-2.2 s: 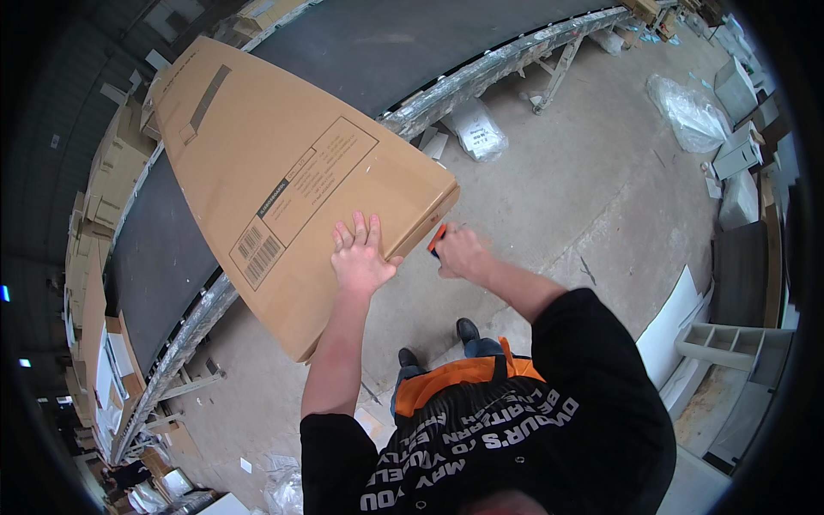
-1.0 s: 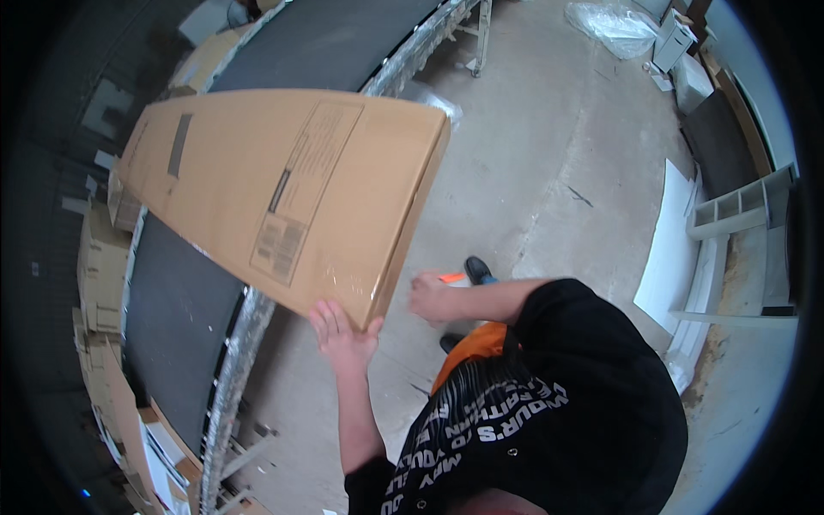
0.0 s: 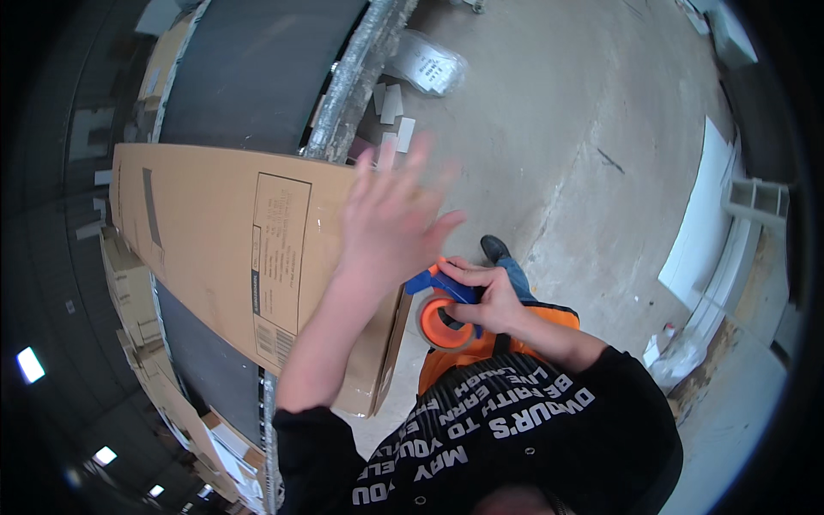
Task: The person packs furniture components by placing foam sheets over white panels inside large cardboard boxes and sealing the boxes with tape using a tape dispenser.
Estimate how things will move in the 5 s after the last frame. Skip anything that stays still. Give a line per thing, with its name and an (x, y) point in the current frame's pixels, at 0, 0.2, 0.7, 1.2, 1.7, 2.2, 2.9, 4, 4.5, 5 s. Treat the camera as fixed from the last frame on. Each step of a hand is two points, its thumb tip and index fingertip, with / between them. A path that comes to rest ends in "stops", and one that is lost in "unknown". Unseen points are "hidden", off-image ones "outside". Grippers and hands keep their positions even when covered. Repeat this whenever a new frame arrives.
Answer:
long flat sweeek cardboard box: (245, 251) (245, 251) (245, 251) (245, 251) (245, 251) (245, 251) (245, 251) (245, 251) (221, 218) (213, 116)
orange and blue tape dispenser: (443, 306) (431, 303) (401, 413) (356, 415) (392, 419) (459, 379) (566, 219) (542, 171) (434, 120) outside
left hand: (450, 212)/(433, 165) (440, 208)/(423, 204) (405, 338)/(398, 319) (374, 361)/(410, 358) (384, 379)/(407, 362) (380, 372)/(385, 358) (466, 148)/(443, 91) (445, 116)/(395, 93) (357, 336)/(350, 331) (438, 175)/(399, 188)
right hand: (451, 308)/(438, 268) (440, 314)/(434, 271) (409, 408)/(407, 381) (354, 394)/(344, 374) (386, 395)/(385, 372) (457, 379)/(448, 356) (564, 229)/(568, 191) (567, 181)/(508, 133) (465, 111)/(432, 83) outside

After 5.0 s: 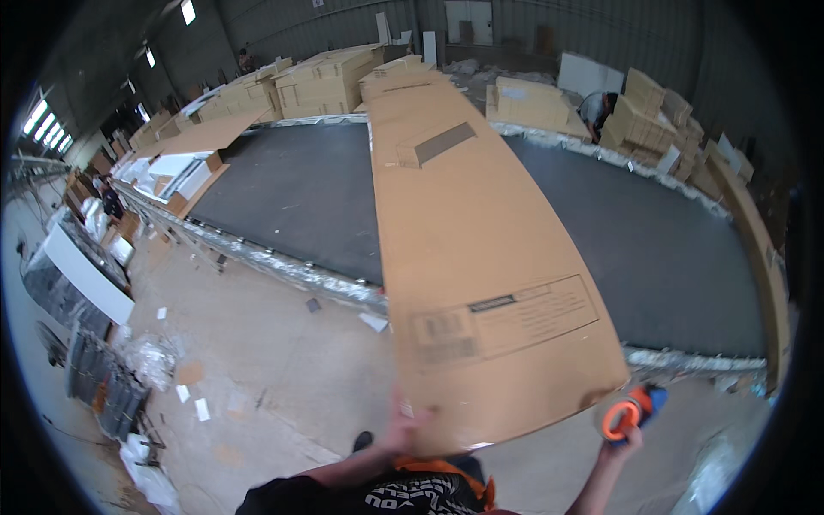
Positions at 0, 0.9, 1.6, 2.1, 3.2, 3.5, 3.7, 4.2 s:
long flat sweeek cardboard box: (466, 232) (394, 183) (447, 203) (452, 191) (424, 215) (428, 222) (435, 227) (480, 303)
orange and blue tape dispenser: (627, 412) (514, 228) (380, 161) (489, 293) stops
left hand: (423, 414)/(412, 384) (274, 199)/(266, 211) (271, 201)/(277, 206) (250, 201)/(259, 203) (338, 193)/(328, 182) (344, 179)/(338, 191) (347, 182)/(341, 191) (374, 319)/(351, 303)
right hand: (628, 429)/(630, 410) (540, 249)/(546, 242) (388, 174)/(406, 179) (534, 231)/(563, 273) (437, 240)/(463, 221) (458, 284)/(492, 287) (460, 275)/(495, 280) (514, 421)/(541, 410)

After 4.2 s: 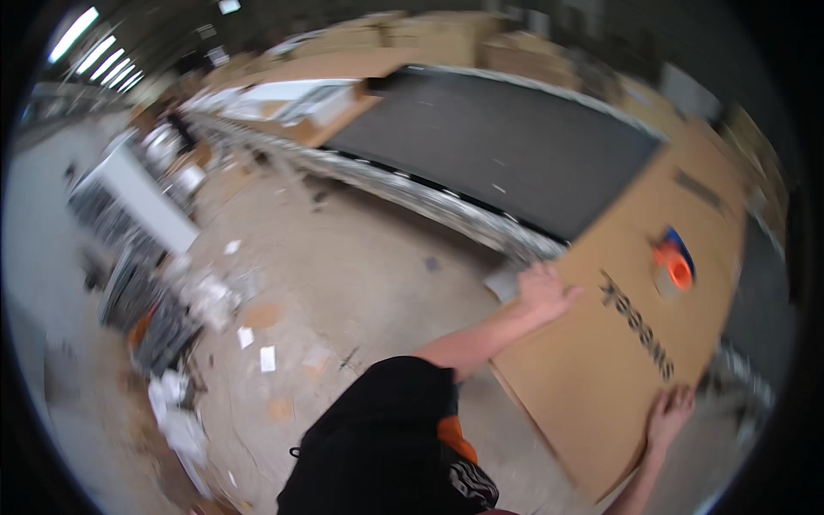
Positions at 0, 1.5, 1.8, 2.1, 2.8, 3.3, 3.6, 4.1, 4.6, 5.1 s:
long flat sweeek cardboard box: (657, 283) (712, 346) stops
orange and blue tape dispenser: (673, 264) (673, 264) (673, 264) (673, 264) (729, 366) (683, 487) (654, 468) (693, 489) (693, 399) (597, 463)
left hand: (577, 289)/(545, 270) (611, 447)/(657, 413) (619, 451)/(657, 415) (635, 468)/(667, 427) (651, 463)/(674, 432) (648, 456)/(677, 424) (649, 455)/(681, 426) (638, 449)/(674, 413) (614, 441)/(651, 400) (609, 438)/(641, 435)
right hand: (665, 396)/(683, 386) (681, 454)/(692, 445) (659, 472)/(659, 456) (684, 459)/(683, 449) (726, 373)/(735, 350) (673, 491)/(678, 486) (637, 484)/(647, 474) (672, 493)/(695, 489) (678, 426)/(687, 408) (587, 479)/(596, 466)

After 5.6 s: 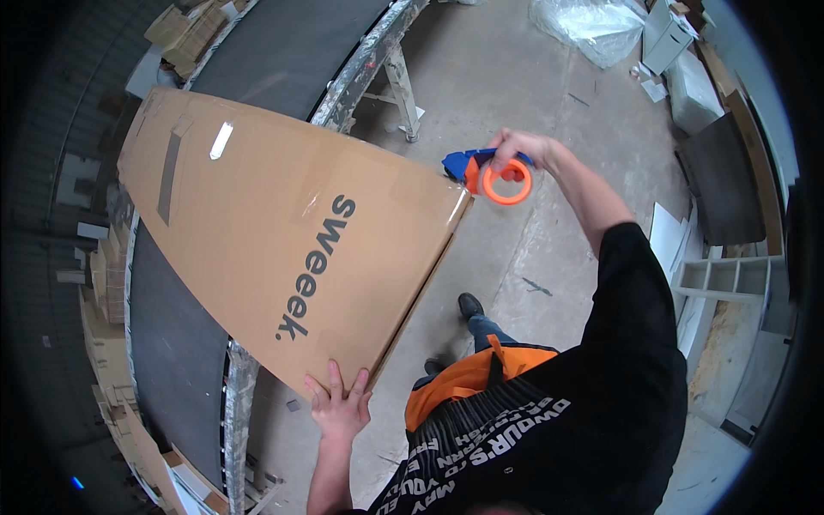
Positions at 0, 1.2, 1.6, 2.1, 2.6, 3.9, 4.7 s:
orange and blue tape dispenser: (491, 174) (344, 443) (391, 431) (330, 409) (505, 373) (491, 189) (496, 213)
left hand: (366, 393)/(365, 370) (373, 383)/(378, 365) (351, 377)/(387, 356) (356, 369)/(372, 364) (406, 280)/(418, 245) (473, 181)/(456, 160) (482, 169)/(465, 164)
right hand: (510, 173)/(499, 173) (351, 427)/(357, 400) (390, 405)/(391, 378) (326, 392)/(320, 371) (481, 370)/(491, 343) (509, 230)/(476, 220) (512, 255)/(475, 243)

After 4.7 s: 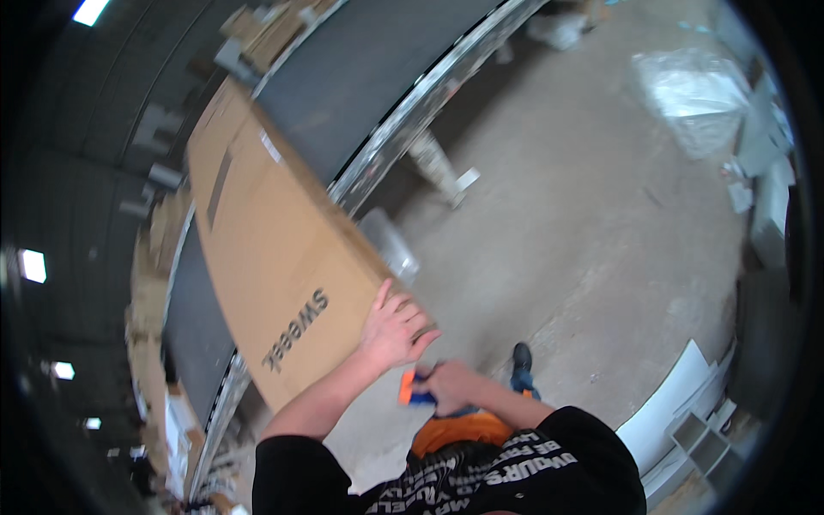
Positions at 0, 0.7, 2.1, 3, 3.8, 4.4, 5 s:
long flat sweeek cardboard box: (270, 251) (279, 254) (215, 248) stops
orange and blue tape dispenser: (417, 388) (422, 309) (306, 372) (223, 363) (182, 405) stops
left hand: (433, 337)/(421, 325) (307, 401)/(287, 392) (354, 406)/(350, 401) (386, 500)/(396, 500) (220, 492)/(219, 489) (189, 492)/(196, 489) outside/(231, 513)
right hand: (438, 409)/(414, 385) (435, 325)/(443, 280) (321, 364)/(293, 337) (224, 357)/(226, 345) (261, 471)/(258, 469) (269, 495)/(271, 494) (238, 465)/(239, 461)

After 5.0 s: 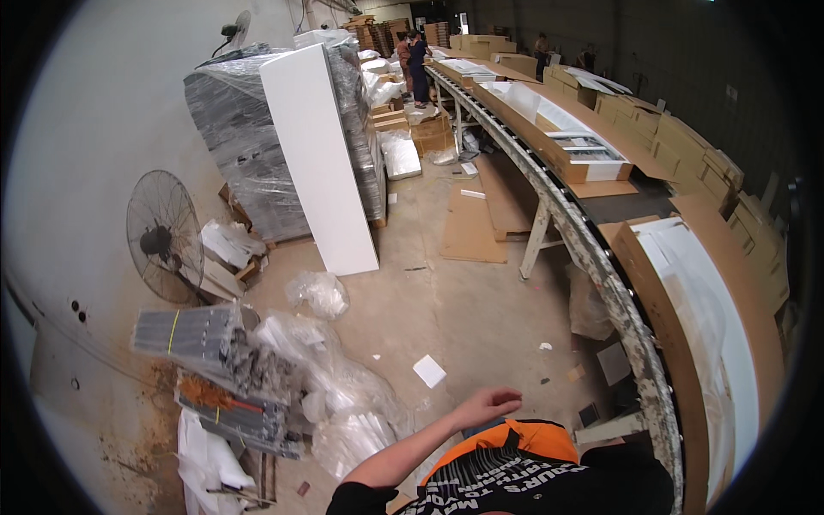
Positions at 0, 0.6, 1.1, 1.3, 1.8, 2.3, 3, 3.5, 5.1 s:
white foam sheet: (321, 161) (321, 161) (321, 161) (321, 161) (317, 135) (316, 131) (433, 102) (558, 130) (710, 130)
left hand: (518, 407)/(522, 398) (326, 265)/(330, 270) (285, 183)/(283, 188) (281, 162)/(271, 168) (285, 160)/(279, 162) (269, 161)/(282, 162) (324, 159)/(341, 162) (413, 163)/(435, 160) (630, 92)/(625, 85)
right hand: (596, 442)/(599, 445) (440, 260)/(442, 255) (365, 168)/(378, 159) (352, 148)/(370, 142) (344, 160)/(359, 152) (350, 156)/(361, 153) (428, 104)/(440, 110) (460, 156)/(512, 166) unknown

